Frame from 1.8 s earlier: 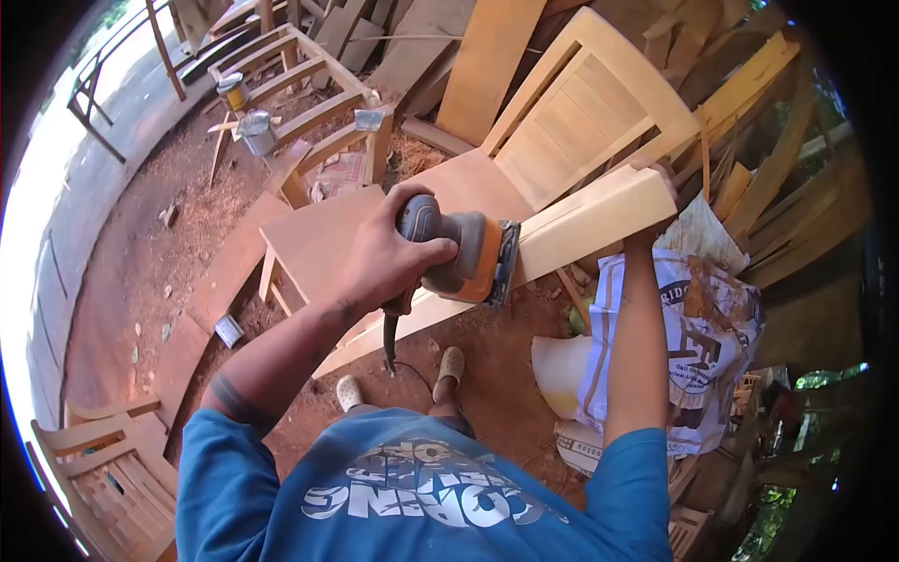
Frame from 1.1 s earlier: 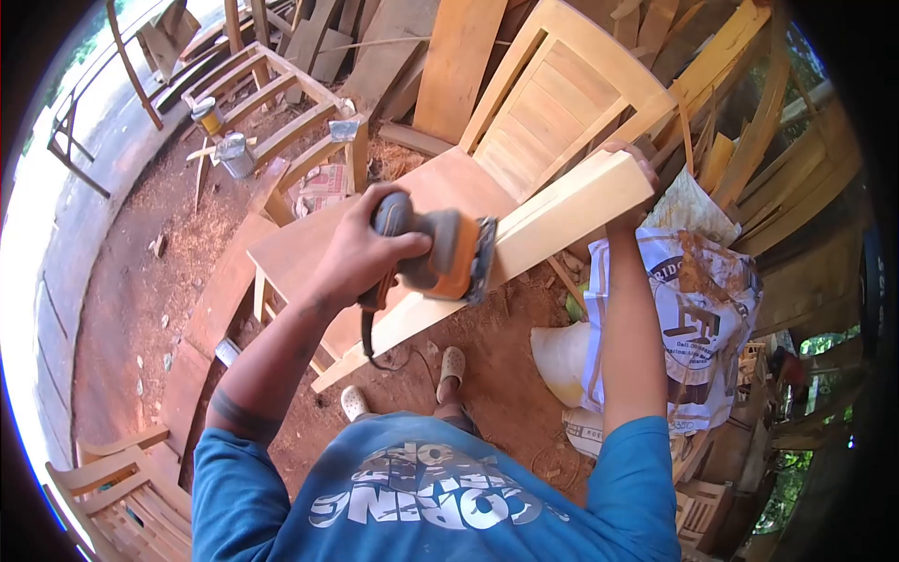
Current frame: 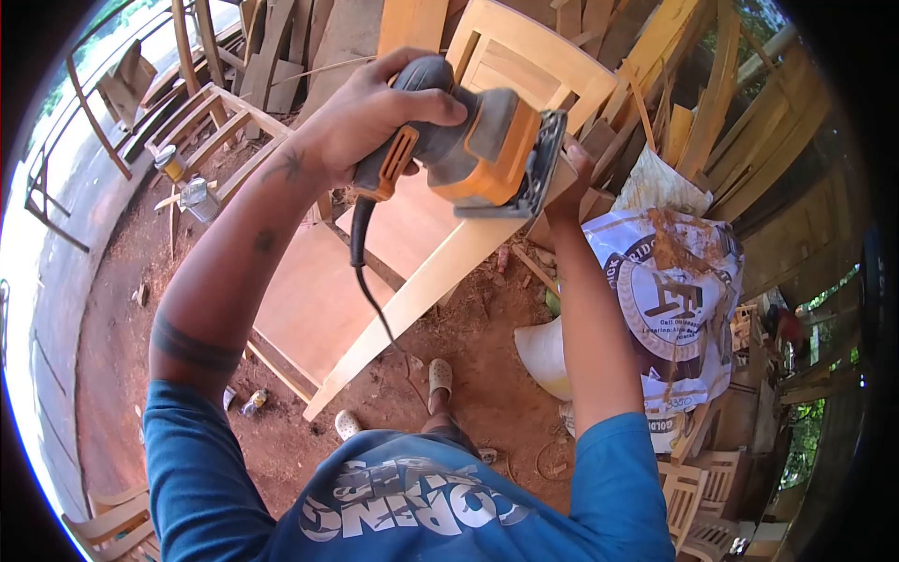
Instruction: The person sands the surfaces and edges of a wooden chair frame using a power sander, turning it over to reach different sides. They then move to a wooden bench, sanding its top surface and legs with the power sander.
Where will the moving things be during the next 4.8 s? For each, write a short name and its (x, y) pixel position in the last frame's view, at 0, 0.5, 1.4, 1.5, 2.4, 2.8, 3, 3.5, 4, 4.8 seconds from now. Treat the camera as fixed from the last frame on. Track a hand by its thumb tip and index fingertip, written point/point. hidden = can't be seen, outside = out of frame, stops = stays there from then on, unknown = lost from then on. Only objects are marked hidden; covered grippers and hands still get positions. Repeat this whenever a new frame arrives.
orange and gray power sander: (478, 145) (348, 306) (410, 361) (444, 338) (586, 255) (508, 301) (572, 259) (490, 305) (361, 387) (332, 356)
left hand: (462, 113)/(447, 77) (350, 331)/(308, 295) (427, 378)/(381, 402) (468, 354)/(417, 382) (582, 280)/(602, 288) (525, 316)/(493, 352) (570, 287)/(581, 299) (501, 321)/(433, 330) (363, 397)/(325, 393) (358, 373)/(313, 357)
right hand: (575, 146)/(538, 140) (569, 145)/(540, 139) (565, 134)/(524, 141) (565, 137)/(525, 139) (556, 141)/(530, 137) (554, 140)/(528, 137) (556, 140)/(531, 137) (553, 141)/(529, 138) (592, 125)/(534, 109) (562, 134)/(539, 133)

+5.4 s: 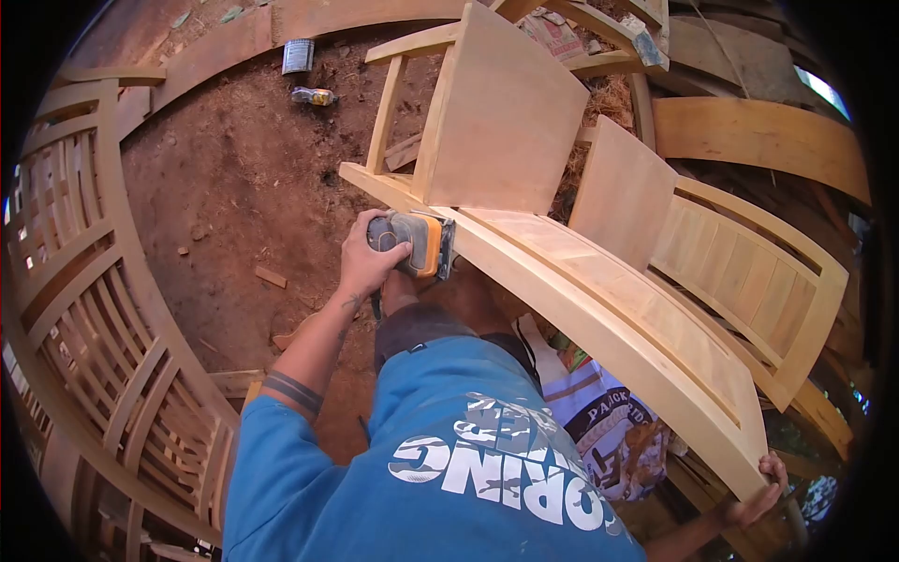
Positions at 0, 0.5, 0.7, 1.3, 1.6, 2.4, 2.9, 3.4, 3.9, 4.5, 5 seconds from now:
orange and gray power sander: (414, 243) (437, 230) (434, 219) (543, 267) (455, 215) (404, 244) (421, 244) (373, 201) (399, 224) (399, 220) (423, 221)
left hand: (408, 247)/(385, 218) (424, 229)/(418, 183) (426, 209)/(431, 168) (559, 257)/(573, 212) (454, 198)/(457, 165) (395, 250)/(379, 216) (407, 252)/(393, 215) (366, 205)/(352, 182) (393, 236)/(375, 211) (391, 217)/(369, 203) (415, 235)/(394, 204)
right hand: (772, 493)/(777, 461) (770, 487)/(777, 457) (771, 487)/(774, 459) (770, 486)/(775, 457) (772, 485)/(775, 456) (775, 482)/(777, 455) (777, 443)/(792, 409) (423, 94)/(422, 78) (432, 99)/(430, 99) stops

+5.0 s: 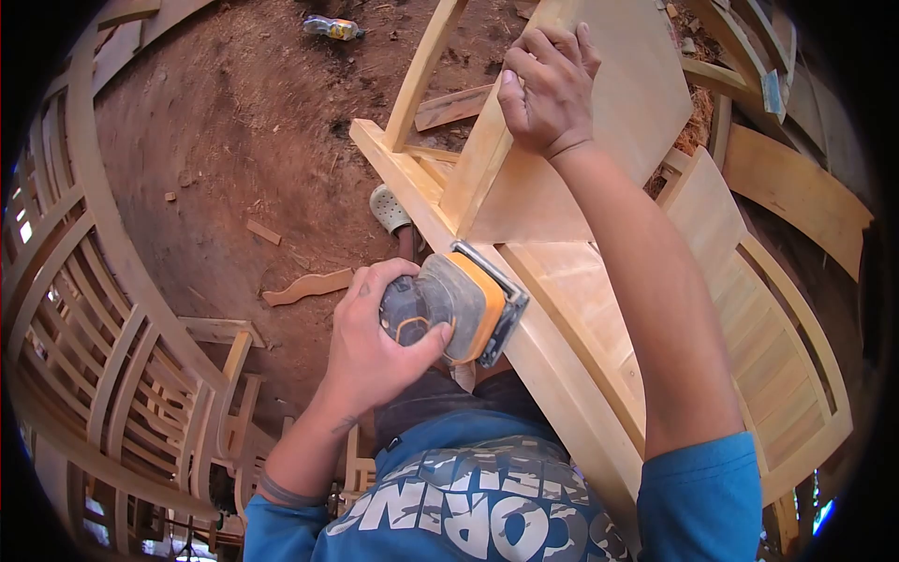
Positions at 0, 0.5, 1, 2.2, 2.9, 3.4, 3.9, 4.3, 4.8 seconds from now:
orange and gray power sander: (455, 305) (401, 255) (384, 223) (407, 266) (400, 249) (477, 372) (388, 227) (357, 164) (375, 202)
left hand: (439, 325)/(412, 268) (389, 267)/(368, 224) (372, 230)/(351, 194) (393, 275)/(369, 232) (388, 259)/(366, 216) (470, 410)/(466, 355) (377, 235)/(355, 199) (348, 155)/(331, 139) (366, 203)/(344, 171)

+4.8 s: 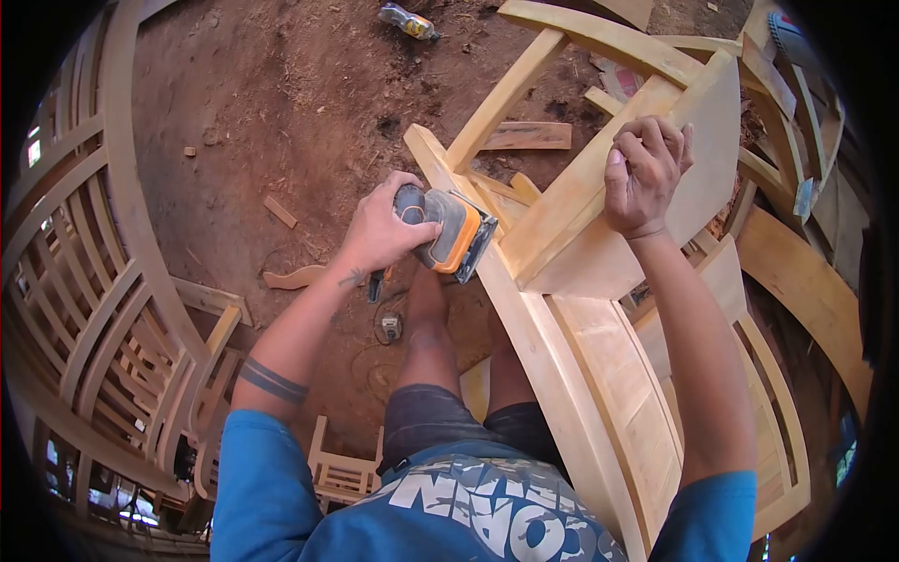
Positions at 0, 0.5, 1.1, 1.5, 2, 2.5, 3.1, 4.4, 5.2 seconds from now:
orange and gray power sander: (445, 230) (452, 240) (420, 174) (449, 210) (464, 239) (469, 244) (439, 202) hidden (402, 145)
left hand: (437, 230)/(417, 188) (443, 242)/(424, 197) (414, 170)/(399, 142) (440, 216)/(429, 167) (450, 241)/(443, 185) (435, 255)/(462, 217) (404, 210)/(430, 198) unknown
right hand: (612, 158)/(615, 153) (618, 167)/(623, 163) (617, 164)/(627, 166) (627, 162)/(652, 133) (615, 517)/(633, 515) (625, 514)/(636, 502) (623, 527)/(641, 513) unknown

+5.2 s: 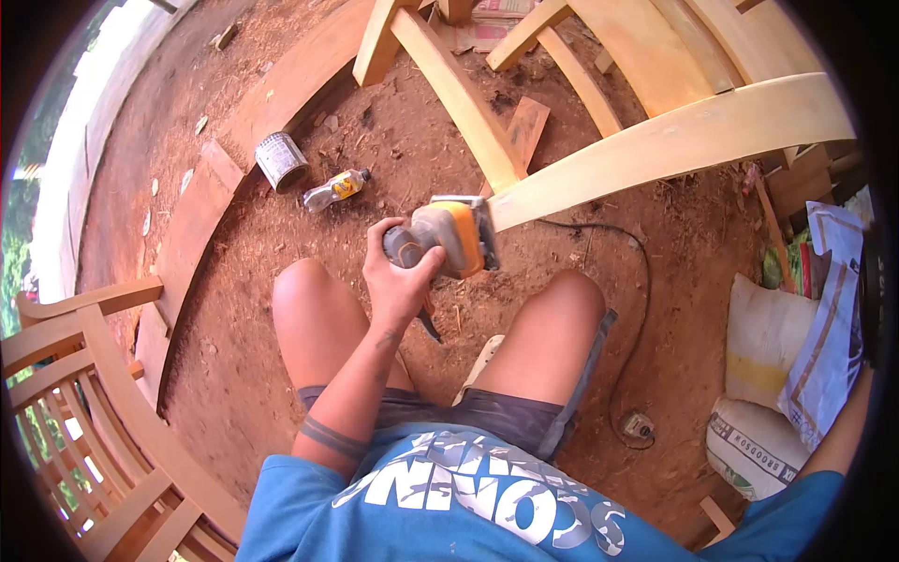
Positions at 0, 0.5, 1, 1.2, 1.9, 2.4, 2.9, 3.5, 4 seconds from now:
orange and gray power sander: (442, 239) (428, 236) (512, 225) (525, 187) (481, 232) (704, 129) (433, 233) (502, 222) (676, 155)
left hand: (435, 250)/(400, 226) (416, 244)/(388, 228) (499, 256)/(467, 198) (512, 220)/(468, 156) (474, 256)/(432, 213) (676, 174)/(670, 56) (424, 238)/(391, 220) (492, 247)/(449, 198) (644, 183)/(626, 83)

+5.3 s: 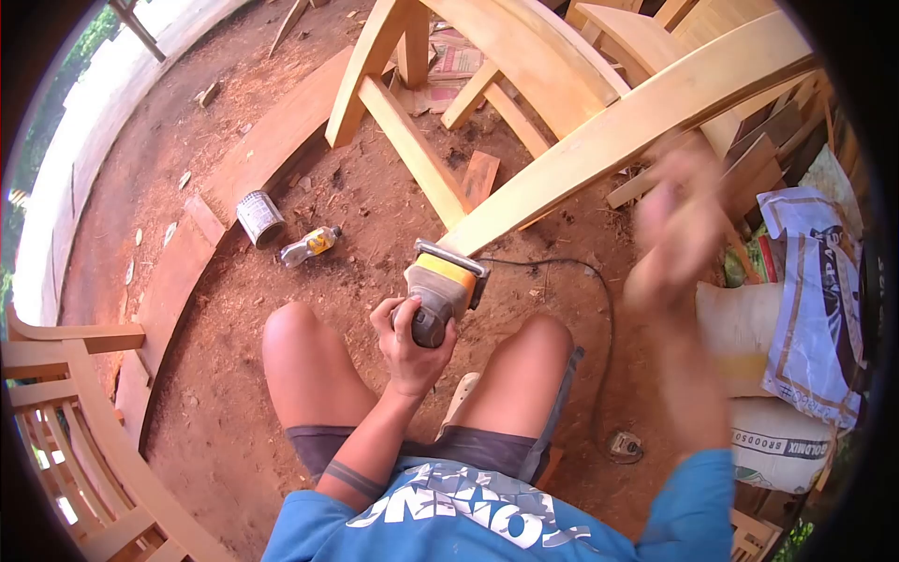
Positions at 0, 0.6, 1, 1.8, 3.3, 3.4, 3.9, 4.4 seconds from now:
orange and gray power sander: (440, 292) (427, 308) (473, 285) (472, 292) (833, 142) (786, 153) (620, 216) (789, 119)
left hand: (444, 322)/(414, 297) (436, 346)/(412, 315) (481, 345)/(483, 306) (491, 346)/(494, 315) unknown
right hand: (647, 198)/(650, 168) (425, 318)/(405, 320) (506, 291)/(456, 289) (505, 328)/(464, 312) unknown

